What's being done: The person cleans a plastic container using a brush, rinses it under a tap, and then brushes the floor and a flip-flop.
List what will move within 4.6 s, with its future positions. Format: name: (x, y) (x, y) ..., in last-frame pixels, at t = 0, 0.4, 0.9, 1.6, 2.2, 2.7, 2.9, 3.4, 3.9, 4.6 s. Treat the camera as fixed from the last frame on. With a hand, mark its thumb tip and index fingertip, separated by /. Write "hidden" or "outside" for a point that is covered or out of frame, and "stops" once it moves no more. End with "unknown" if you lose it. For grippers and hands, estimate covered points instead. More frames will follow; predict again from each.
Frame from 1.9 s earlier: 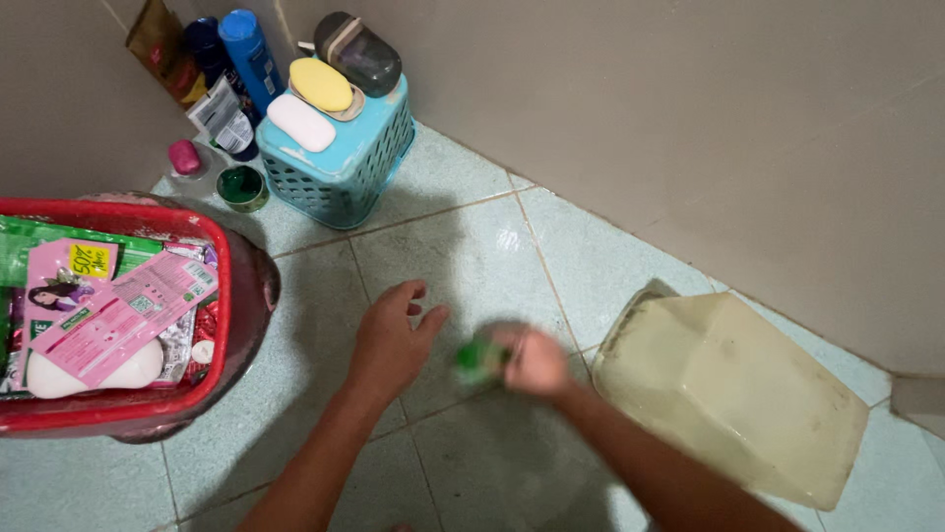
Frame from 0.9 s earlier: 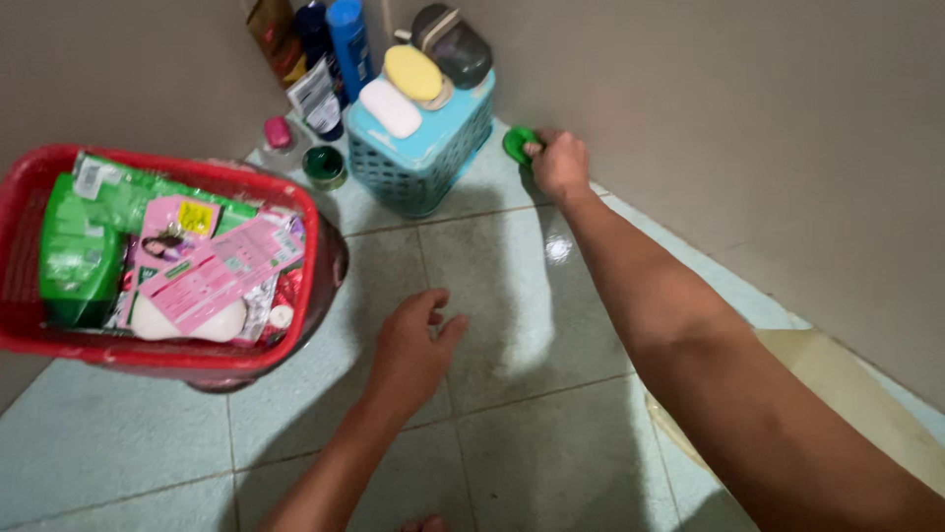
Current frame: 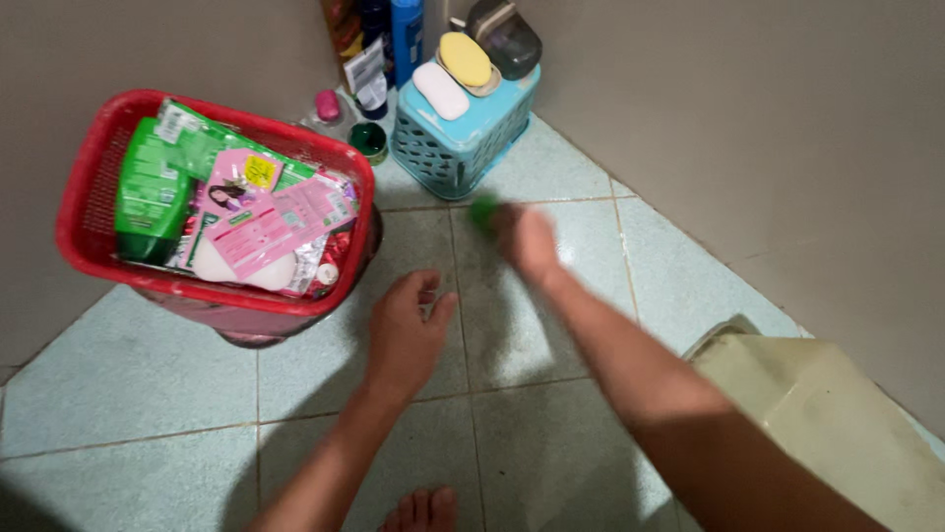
green scrub brush: (487, 216) (434, 201) (502, 210) (556, 184) (631, 241) (543, 382) (641, 240) (556, 287) (500, 353) (505, 284)
left hand: (451, 296)/(436, 277) (443, 294)/(432, 281) (438, 296)/(428, 283) (458, 292)/(450, 279) (508, 303)/(499, 285) (506, 294)/(495, 278) (508, 297)/(498, 282) (505, 294)/(496, 279) (496, 291)/(487, 275) (491, 288)/(482, 271)
right hand: (494, 223)/(493, 219) (440, 209)/(445, 201) (508, 218)/(509, 210) (548, 200)/(553, 188) (646, 247)/(644, 243) (573, 364)/(572, 355) (648, 247)/(652, 246) (580, 299)/(573, 307) (525, 350)/(514, 348) (523, 292)/(513, 279)

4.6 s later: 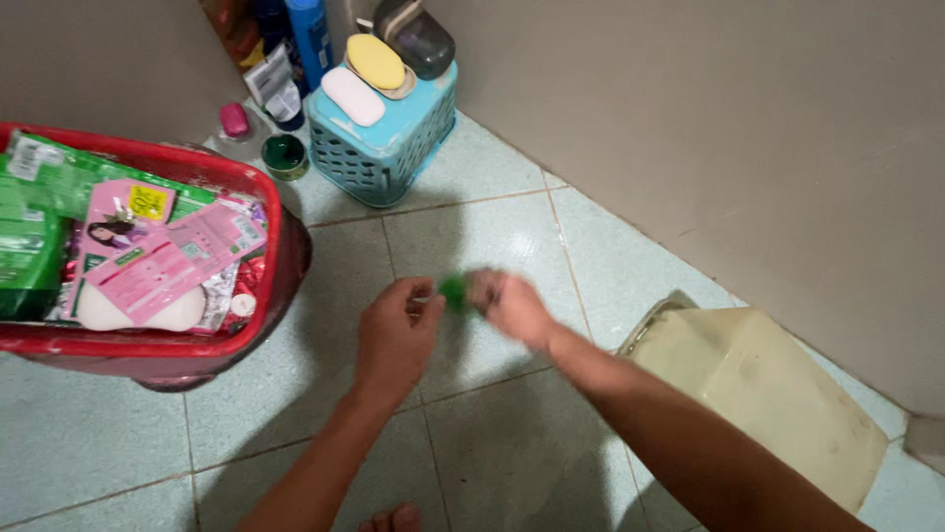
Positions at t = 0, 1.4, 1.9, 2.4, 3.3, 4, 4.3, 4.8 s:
green scrub brush: (458, 293) (432, 364) (578, 473) outside (774, 347) (679, 265) (668, 258) (667, 325)
translucent plastic container: (760, 406) (760, 406) (760, 406) outside (842, 293) (624, 206) (604, 197) (533, 205)
left hand: (437, 299)/(428, 283) (424, 287)/(416, 277) (594, 319)/(579, 304) (696, 356)/(667, 320) (641, 317)/(600, 192) (531, 237)/(476, 135) (522, 229)/(464, 134) (492, 261)/(447, 220)
right hand: (476, 298)/(465, 286) (458, 357)/(439, 347) (584, 465)/(579, 468) outside/(835, 531) (786, 322)/(764, 311) (686, 240)/(669, 237) (667, 235)/(651, 236) (669, 302)/(670, 296)

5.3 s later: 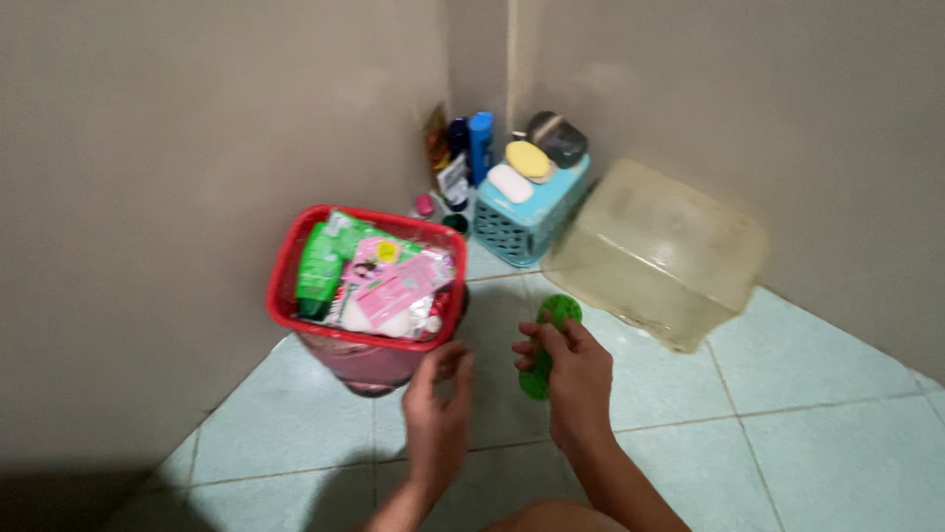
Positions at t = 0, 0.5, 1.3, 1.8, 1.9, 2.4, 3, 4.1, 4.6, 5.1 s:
green scrub brush: (549, 343) (492, 288) (688, 235) (780, 240) (773, 241) (771, 279) (771, 250) (511, 347) (444, 419) (469, 429)
red basket of toiletries: (369, 278) (377, 255) (560, 198) (657, 193) (655, 193) (660, 194) (676, 185) (611, 300) stops
pink plastic stool: (376, 359) (376, 359) (376, 359) (376, 359) (376, 359) (376, 359) (376, 359) (376, 359) (376, 359) (291, 424)
left hand: (463, 363)/(455, 348) (268, 273)/(275, 281) (466, 210)/(463, 209) (572, 188)/(571, 191) (573, 186)/(570, 188) (512, 277)/(512, 286) (537, 266)/(527, 272) (447, 382)/(451, 387) (374, 441)/(374, 437) (339, 408)/(309, 396)
right hand: (549, 325)/(538, 317) (453, 297)/(472, 280) (633, 255)/(659, 235) (728, 249)/(753, 237) (724, 252)/(748, 239) (760, 252)/(754, 261) (747, 235)/(759, 235) (516, 360)/(515, 341) (460, 425)/(456, 414) (477, 445)/(470, 415)

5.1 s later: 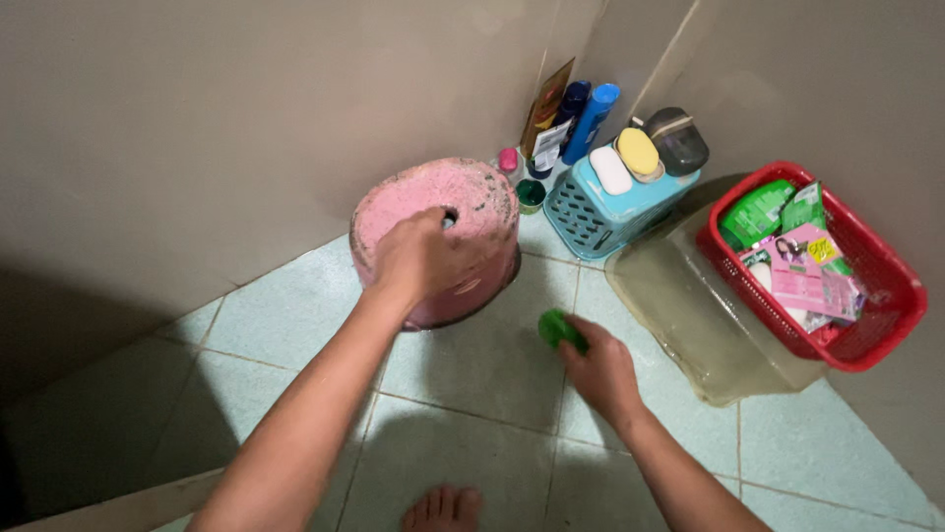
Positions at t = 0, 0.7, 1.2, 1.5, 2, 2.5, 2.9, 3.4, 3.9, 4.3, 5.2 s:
green scrub brush: (560, 330) (530, 234) (469, 333) (482, 224) (456, 270) (409, 441) (502, 277) (489, 378) (497, 397) (464, 327) (464, 339)
pink plastic stool: (436, 236) (341, 237) (292, 282) (296, 276) (303, 282) (296, 283) (385, 234) (405, 235) (414, 213) (428, 224) (380, 198)
left hand: (473, 248)/(444, 224) (403, 299)/(353, 245) (374, 324)/(308, 292) (372, 321)/(306, 298) (369, 326)/(308, 294) (379, 320)/(317, 286) (452, 277)/(398, 242) (471, 278)/(428, 239) (476, 253)/(437, 211) (493, 238)/(448, 195) (428, 302)/(406, 268)
right hand: (563, 346)/(564, 319) (530, 246)/(533, 234) (481, 336)/(480, 328) (481, 238)/(482, 225) (455, 283)/(454, 273) (427, 428)/(423, 421) (503, 295)/(497, 282) (500, 391)/(494, 372) (505, 403)/(497, 387) (472, 340)/(467, 328) (416, 375)/(414, 353)

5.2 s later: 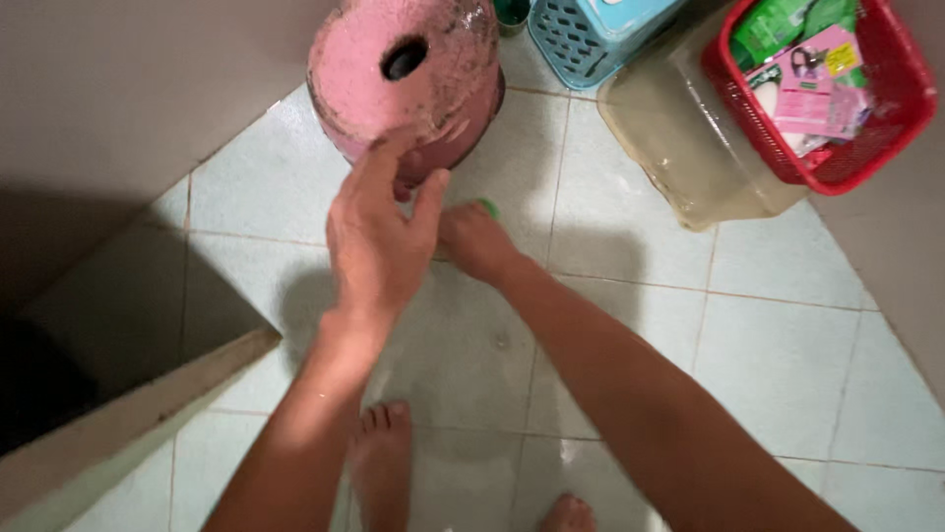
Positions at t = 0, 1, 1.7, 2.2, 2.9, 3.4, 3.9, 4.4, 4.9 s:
green scrub brush: (481, 211) (713, 296) outside outside outside outside outside outside outside
left hand: (442, 177)/(412, 134) (617, 195)/(600, 150) outside outside outside outside outside outside outside
right hand: (431, 250)/(427, 227) (717, 321)/(719, 296) outside outside outside outside outside outside outside

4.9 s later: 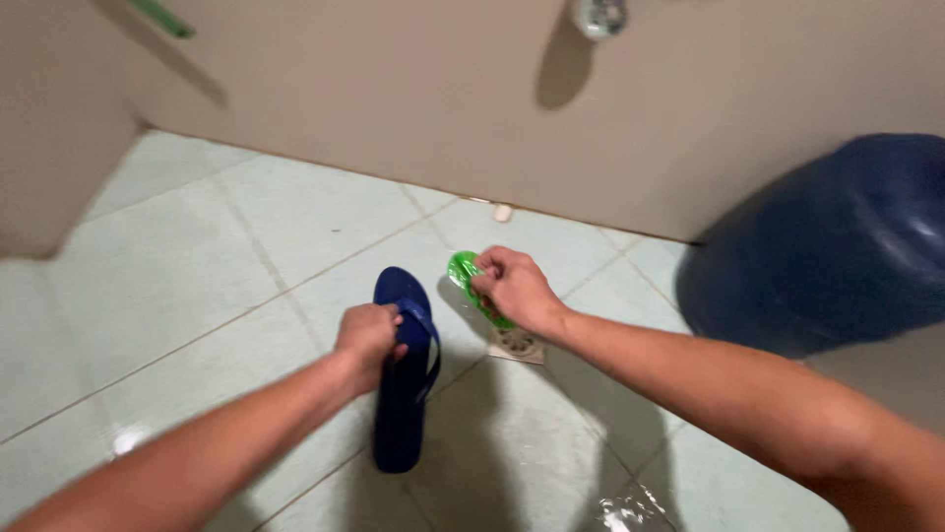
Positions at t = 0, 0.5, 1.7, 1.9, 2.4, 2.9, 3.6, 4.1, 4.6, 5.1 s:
green scrub brush: (475, 285) (392, 358) (387, 367) (369, 408) (317, 378) (304, 393) (366, 481) (369, 483) (370, 470) (367, 490)
blue flip-flop: (403, 366) (311, 419) (325, 410) (327, 407) (342, 406) (338, 409) (352, 420) (352, 419) (345, 407) (343, 403)
left hand: (394, 313)/(397, 323) (285, 368)/(285, 379) (314, 403)/(297, 393) (307, 418)/(253, 346) (291, 392)/(304, 351) (295, 368)/(297, 367) (307, 372)/(311, 366) (303, 383)/(304, 370) (298, 369)/(295, 356) (297, 362)/(291, 355)
right hand: (473, 281)/(473, 277) (392, 340)/(393, 336) (394, 355)/(398, 350) (371, 390)/(372, 387) (320, 379)/(326, 372) (317, 401)/(321, 397) (365, 473)/(368, 459) (367, 470)/(369, 461) (368, 455)/(369, 442) (357, 476)/(356, 465)

